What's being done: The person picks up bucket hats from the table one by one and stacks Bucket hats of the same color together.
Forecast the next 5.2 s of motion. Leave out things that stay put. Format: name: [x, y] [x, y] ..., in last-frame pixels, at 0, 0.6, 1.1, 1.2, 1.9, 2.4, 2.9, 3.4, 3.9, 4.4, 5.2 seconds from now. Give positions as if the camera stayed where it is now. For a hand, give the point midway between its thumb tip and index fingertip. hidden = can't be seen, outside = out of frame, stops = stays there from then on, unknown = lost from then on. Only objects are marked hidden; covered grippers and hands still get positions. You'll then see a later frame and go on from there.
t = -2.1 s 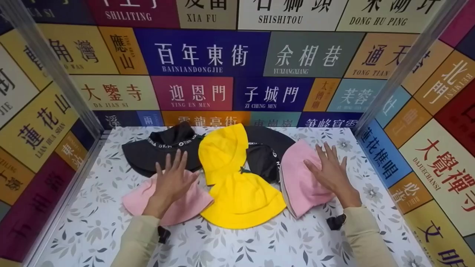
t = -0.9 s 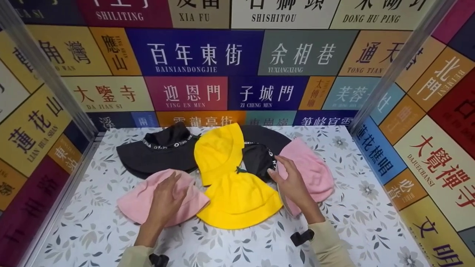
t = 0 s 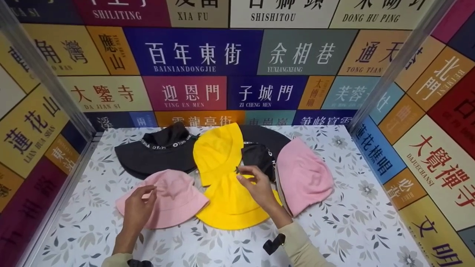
pale pink bucket hat: [165, 198] [165, 198] [165, 198] [163, 198] [165, 200] [170, 198] [176, 191] [177, 187] [179, 187] stops
left hand: [160, 185] [134, 192] [126, 195] [126, 194] [130, 195] [132, 192] [153, 189] [156, 187] [161, 187] stops
right hand: [243, 169] [223, 179] [211, 184] [211, 185] [207, 194] [215, 195] [221, 191] [222, 187] [231, 185] [242, 183] [273, 176]

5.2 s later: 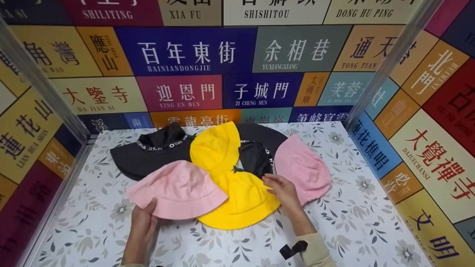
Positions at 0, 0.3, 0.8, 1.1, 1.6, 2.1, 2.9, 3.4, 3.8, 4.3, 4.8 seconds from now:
pink bucket hat with beige lining: [303, 171] [303, 171] [303, 171] [303, 171] [301, 173] [301, 172] [303, 167] [304, 166] [302, 166] [291, 162] [270, 160]
left hand: [160, 190] [159, 189] [159, 189] [158, 189] [159, 191] [159, 191] [158, 192] [160, 194] [157, 195] [148, 188] [139, 190]
right hand: [270, 174] [285, 173] [307, 180] [311, 192] [305, 200] [301, 195] [313, 175] [317, 166] [320, 160] [310, 158] [290, 156]

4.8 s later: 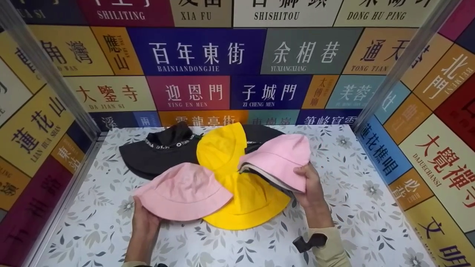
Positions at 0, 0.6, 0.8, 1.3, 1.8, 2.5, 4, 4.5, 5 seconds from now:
pale pink bucket hat: [183, 192] [184, 193] [185, 193] [184, 197] [183, 202] [195, 209] hidden hidden hidden
pink bucket hat with beige lining: [277, 162] [245, 161] [237, 161] [214, 158] [187, 156] [178, 186] [188, 192] [189, 194] [192, 191]
left hand: [146, 188] [149, 191] [148, 191] [148, 191] [148, 190] [146, 191] [157, 193] [163, 197] [165, 191]
right hand: [296, 158] [264, 153] [254, 150] [227, 146] [197, 143] [198, 164] [226, 180] [220, 183] [219, 184]

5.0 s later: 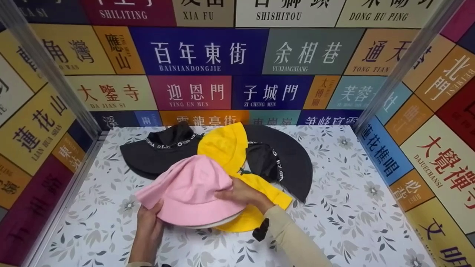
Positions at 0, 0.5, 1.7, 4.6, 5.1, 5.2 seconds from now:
pink bucket hat with beige lining: [193, 191] [205, 190] [268, 176] hidden [351, 189] [352, 190]
yellow bucket hat with green sprout: [251, 205] [251, 205] [251, 205] [233, 203] stops
left hand: [166, 191] [176, 187] [202, 185] [214, 192] stops
right hand: [220, 184] [233, 187] [299, 180] unknown

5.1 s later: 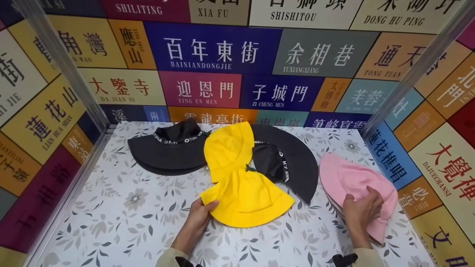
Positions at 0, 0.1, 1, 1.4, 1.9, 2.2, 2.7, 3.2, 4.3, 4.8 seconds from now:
yellow bucket hat with green sprout: [248, 198] [248, 198] [250, 202] [250, 206] [252, 201] [254, 200] [257, 205] [261, 208] stops
left hand: [222, 193] [222, 193] [223, 194] [226, 193] [223, 189] [220, 186] [215, 187] [212, 182] [218, 166] [221, 166]
right hand: [365, 189] [358, 188] [299, 187] [288, 194] [287, 199] [291, 198] [293, 199] stops

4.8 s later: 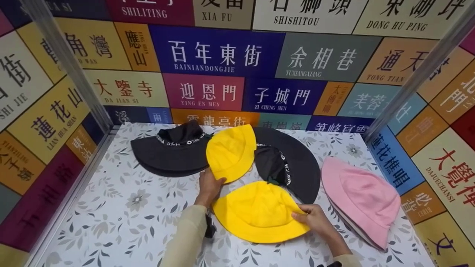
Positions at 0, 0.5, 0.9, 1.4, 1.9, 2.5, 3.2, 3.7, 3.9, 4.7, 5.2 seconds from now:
yellow bucket hat with green sprout: [261, 212] [262, 212] [260, 212] [260, 212] [260, 212] [260, 212] [260, 212] [260, 213] [260, 217] [297, 224] [234, 208]
yellow bucket hat: [231, 154] [228, 154] [225, 155] [224, 158] [226, 160] [225, 158] [226, 159] [240, 160] [247, 164] [262, 199] [271, 209]
left hand: [223, 168] [223, 168] [220, 169] [216, 171] [217, 169] [214, 166] [215, 160] [227, 161] [233, 164] [247, 194] [255, 201]
right hand: [296, 206] [297, 205] [295, 206] [295, 205] [294, 205] [294, 207] [294, 206] [293, 205] [293, 205] [304, 193] [303, 194]

